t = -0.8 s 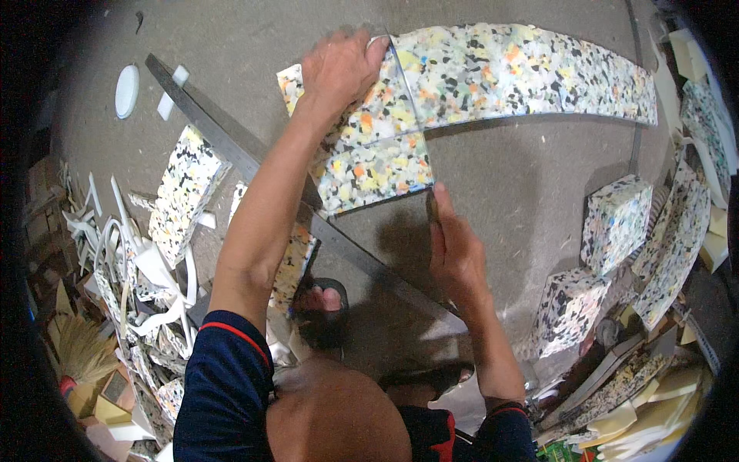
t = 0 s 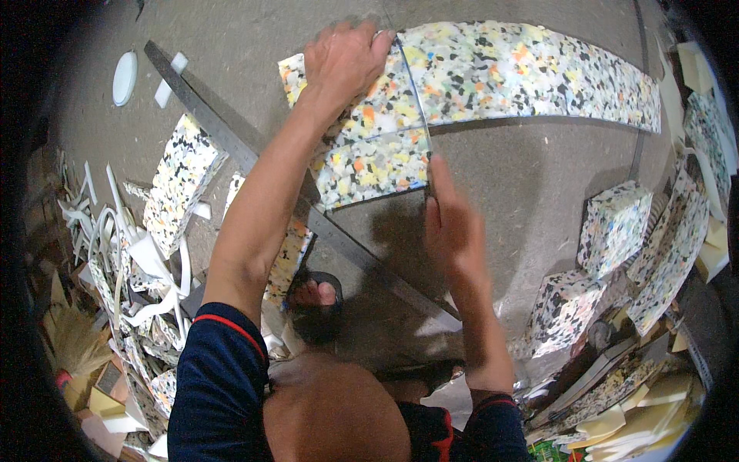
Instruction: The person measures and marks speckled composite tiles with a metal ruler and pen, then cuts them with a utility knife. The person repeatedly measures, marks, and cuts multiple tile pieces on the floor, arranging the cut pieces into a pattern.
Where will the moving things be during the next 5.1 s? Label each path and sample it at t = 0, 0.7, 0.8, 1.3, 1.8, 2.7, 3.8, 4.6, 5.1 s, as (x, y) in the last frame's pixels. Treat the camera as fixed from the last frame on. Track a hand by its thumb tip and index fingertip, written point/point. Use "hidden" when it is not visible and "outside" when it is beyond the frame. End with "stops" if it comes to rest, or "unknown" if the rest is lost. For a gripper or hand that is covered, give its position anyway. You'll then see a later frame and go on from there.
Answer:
long wooden-handled knife: (428, 150) (432, 157) (426, 131) (430, 155) (430, 173) (421, 179) (468, 284) stops
long metal ruler: (312, 217) (312, 217) (312, 217) (312, 217) (312, 217) (312, 217) (312, 217) (312, 217) (262, 175)
rectangular speckled foam block: (364, 129) (365, 127) (365, 126) (371, 129) (380, 130) (382, 127) (220, 178) (380, 106) (380, 106)
long speckled foam strip: (533, 72) (533, 72) (533, 72) (533, 72) (533, 72) (533, 72) (562, 76) (619, 168) (614, 169)
left hand: (388, 35)/(364, 39) (389, 36)/(368, 36) (388, 37)/(369, 35) (386, 34)/(362, 38) (378, 33)/(356, 39) (374, 30)/(351, 39) (141, 92)/(149, 76) (261, 78)/(274, 83) (278, 193)/(269, 174)
right hand: (437, 202)/(439, 162) (438, 209)/(440, 167) (434, 198)/(435, 158) (435, 207)/(440, 164) (432, 228)/(437, 180) (425, 232)/(433, 193) (478, 77)/(495, 99) (567, 272)/(584, 262) (390, 284)/(408, 265)

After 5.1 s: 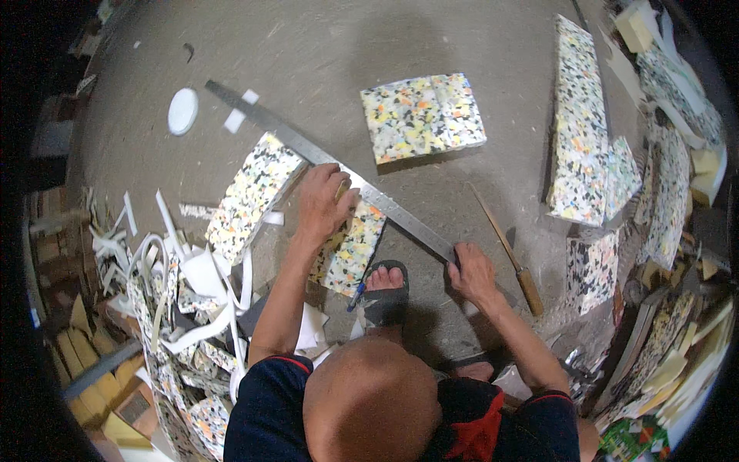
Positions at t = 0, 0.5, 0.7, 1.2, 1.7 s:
long metal ruler: (343, 173) (382, 204) (323, 147) (299, 155) (283, 148)
left hand: (351, 194)/(343, 179) (355, 196)/(323, 179) (291, 152)/(255, 162) (235, 183)/(221, 198) (237, 172)/(224, 194)
right hand: (446, 268)/(457, 249) (463, 250)/(483, 236) (528, 203)/(548, 187) (487, 180)/(497, 172) (474, 142)/(487, 142)

